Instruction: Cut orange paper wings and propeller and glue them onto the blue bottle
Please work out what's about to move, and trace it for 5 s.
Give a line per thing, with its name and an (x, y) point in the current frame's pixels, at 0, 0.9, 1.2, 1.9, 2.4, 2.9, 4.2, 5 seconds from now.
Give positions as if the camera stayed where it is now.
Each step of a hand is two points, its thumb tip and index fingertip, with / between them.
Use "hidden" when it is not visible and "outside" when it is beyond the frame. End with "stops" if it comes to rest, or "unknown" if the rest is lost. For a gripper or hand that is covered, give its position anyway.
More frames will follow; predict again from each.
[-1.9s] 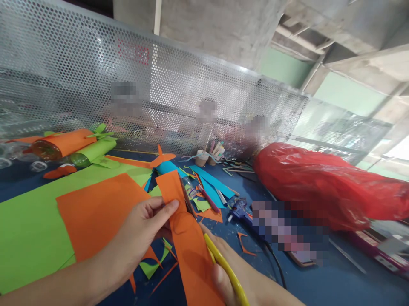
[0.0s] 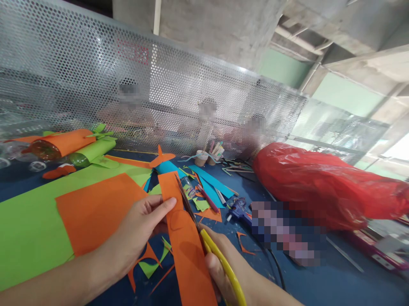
orange paper propeller strip: (178, 221) (172, 216) (170, 219) (173, 228) (172, 228) (170, 229) (147, 222) (148, 186)
yellow and red scissors: (200, 229) (197, 229) (198, 232) (201, 228) (200, 226) (201, 226) (208, 222) (216, 223)
left hand: (182, 197)/(188, 204) (173, 189)/(180, 196) (174, 191)/(180, 196) (182, 199)/(182, 210) (183, 199)/(184, 208) (182, 198)/(183, 207) (171, 186)/(169, 184) (186, 209)/(180, 198)
right hand: (206, 255)/(190, 254) (201, 251)/(194, 257) (212, 261)/(195, 263) (214, 263)/(196, 262) (209, 255)/(202, 253) (211, 253)/(203, 252) (217, 243)/(212, 246) (244, 251)/(211, 252)

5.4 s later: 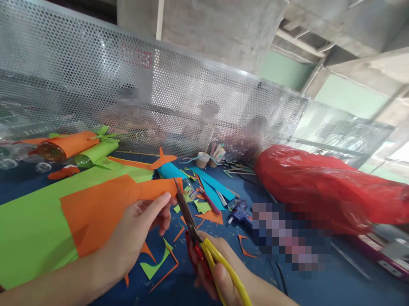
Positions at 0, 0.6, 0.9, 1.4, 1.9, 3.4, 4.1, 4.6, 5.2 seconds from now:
orange paper propeller strip: (135, 193) (137, 204) (138, 208) (139, 208) (140, 208) (150, 187) (149, 175) (144, 167) (149, 171)
left hand: (173, 192)/(173, 208) (179, 202)/(178, 220) (183, 204)/(180, 222) (185, 204)/(179, 226) (184, 204)/(179, 224) (175, 195)/(171, 214) (168, 181)/(161, 191) (165, 180)/(156, 189) (169, 188)/(160, 194)
right hand: (218, 269)/(196, 269) (212, 284)/(186, 260) (210, 285)/(190, 259) (211, 283)/(189, 262) (212, 282)/(193, 266) (215, 269)/(202, 264) (211, 261)/(201, 263) (210, 256)/(201, 262) (214, 268)/(196, 262)

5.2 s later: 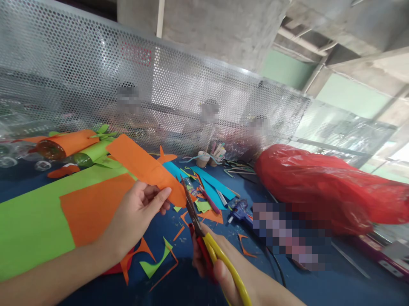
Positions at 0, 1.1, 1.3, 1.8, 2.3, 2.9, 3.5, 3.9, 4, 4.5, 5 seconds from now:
orange paper propeller strip: (149, 170) (157, 171) (158, 171) (161, 172) (163, 173) (164, 172) (167, 173) (168, 175) (168, 175) (169, 177) (170, 178)
left hand: (169, 187)/(160, 194) (171, 186)/(156, 194) (170, 184)/(154, 193) (170, 184)/(154, 190) (169, 183)/(160, 179) (167, 180)/(162, 176) (173, 188)/(165, 178) (176, 193)/(167, 182) (176, 193)/(167, 183) (177, 193)/(168, 183) (177, 191)/(166, 178)
right hand: (215, 268)/(196, 261) (214, 261)/(203, 260) (212, 260)/(202, 260) (212, 258)/(201, 259) (207, 258)/(198, 259) (207, 257)/(202, 261) (214, 268)/(200, 270) (214, 269)/(196, 264) (213, 269)/(196, 263) (214, 266)/(199, 261) (214, 266)/(201, 262)

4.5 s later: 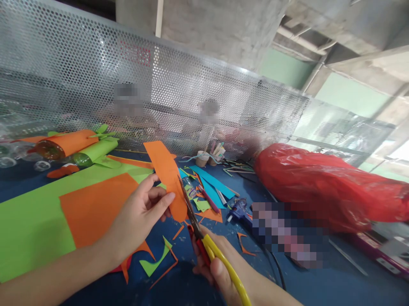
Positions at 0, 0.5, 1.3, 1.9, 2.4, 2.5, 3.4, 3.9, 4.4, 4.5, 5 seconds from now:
orange paper propeller strip: (167, 176) (169, 177) (169, 176) (167, 177) (171, 181) (171, 180) (172, 180) stops
left hand: (176, 192)/(167, 183) (175, 190)/(165, 178) (174, 189)/(167, 177) (169, 182)/(169, 174) (173, 191)/(163, 173) (173, 190)/(163, 173) (175, 192)/(167, 175) (175, 192)/(166, 176) (174, 190)/(166, 172) stops
right hand: (212, 263)/(198, 259) (212, 264)/(200, 260) (213, 262)/(202, 260) (208, 269)/(196, 255) (212, 274)/(198, 262) (213, 277)/(197, 261) (212, 276)/(186, 248) (212, 271)/(192, 255) (213, 277)/(196, 260) (214, 276)/(196, 258) (214, 279)/(194, 257)

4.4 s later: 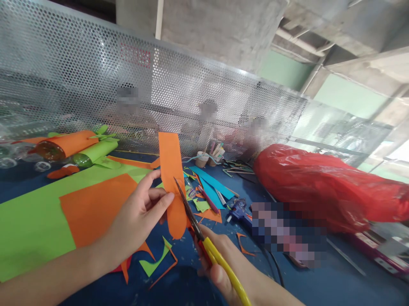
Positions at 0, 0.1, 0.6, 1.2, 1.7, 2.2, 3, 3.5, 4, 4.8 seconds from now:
orange paper propeller strip: (173, 183) (174, 183) (174, 182) (170, 188) (175, 196) (174, 197) (175, 197) (174, 195) (174, 192) (173, 191)
left hand: (174, 190)/(166, 173) (174, 189)/(166, 172) (175, 188)/(168, 171) (177, 190)/(175, 188) (182, 198)/(180, 199) (183, 199)/(181, 206) (183, 199)/(182, 201) (181, 199)/(179, 199) (180, 195)/(180, 192) (178, 193)/(180, 190)
right hand: (212, 275)/(195, 260) (212, 275)/(195, 258) (212, 277)/(194, 256) (213, 264)/(197, 261) (216, 260)/(195, 265) unknown

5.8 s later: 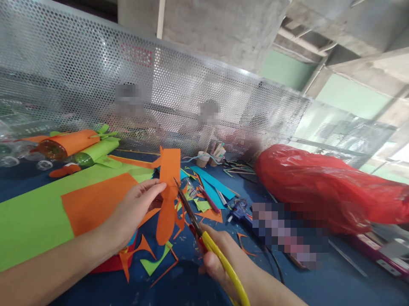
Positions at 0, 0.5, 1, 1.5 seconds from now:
orange paper propeller strip: (169, 191) (170, 190) (177, 203) (177, 205)
left hand: (170, 183)/(171, 190) (177, 187)/(179, 186) (186, 197)/(185, 200) (185, 199)/(188, 201)
right hand: (206, 257)/(202, 257) (207, 265)/(198, 259) (213, 276)/(186, 244) (213, 275)/(184, 235)

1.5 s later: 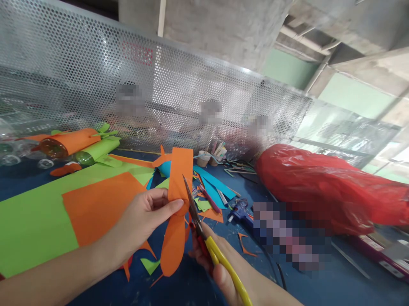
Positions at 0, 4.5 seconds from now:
left hand: (186, 199)/(189, 201) (187, 204)/(189, 212)

